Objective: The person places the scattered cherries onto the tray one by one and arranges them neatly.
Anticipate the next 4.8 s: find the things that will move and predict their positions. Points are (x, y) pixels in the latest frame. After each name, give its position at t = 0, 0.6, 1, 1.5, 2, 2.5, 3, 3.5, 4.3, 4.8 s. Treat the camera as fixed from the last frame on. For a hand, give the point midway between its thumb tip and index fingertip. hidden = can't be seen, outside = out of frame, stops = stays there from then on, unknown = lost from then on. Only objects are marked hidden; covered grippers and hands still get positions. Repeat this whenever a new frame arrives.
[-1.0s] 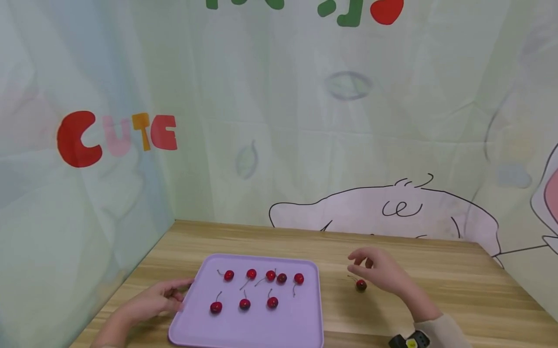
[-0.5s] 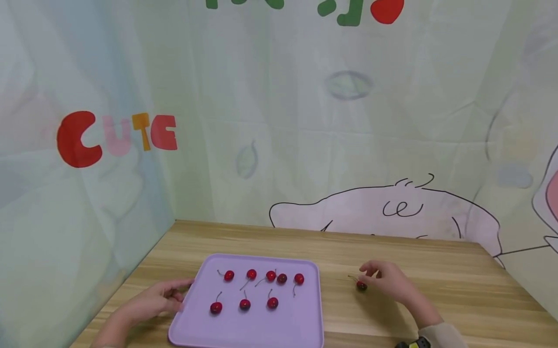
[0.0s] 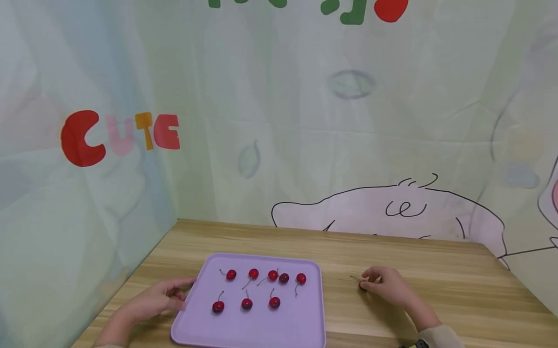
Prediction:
red cherry with stem: (363, 285) (362, 285) (361, 284) (351, 272) (329, 270) (314, 277) (305, 288) (301, 298) (300, 303) (300, 303)
right hand: (348, 279) (347, 283) (345, 283) (335, 273) (313, 270) (298, 276) (290, 289) (286, 299) (286, 305) (285, 305)

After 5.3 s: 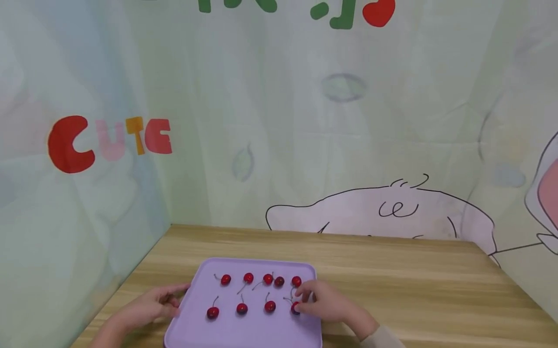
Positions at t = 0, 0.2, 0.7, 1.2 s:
right hand: (284, 302) (289, 294) (307, 276) (311, 273)

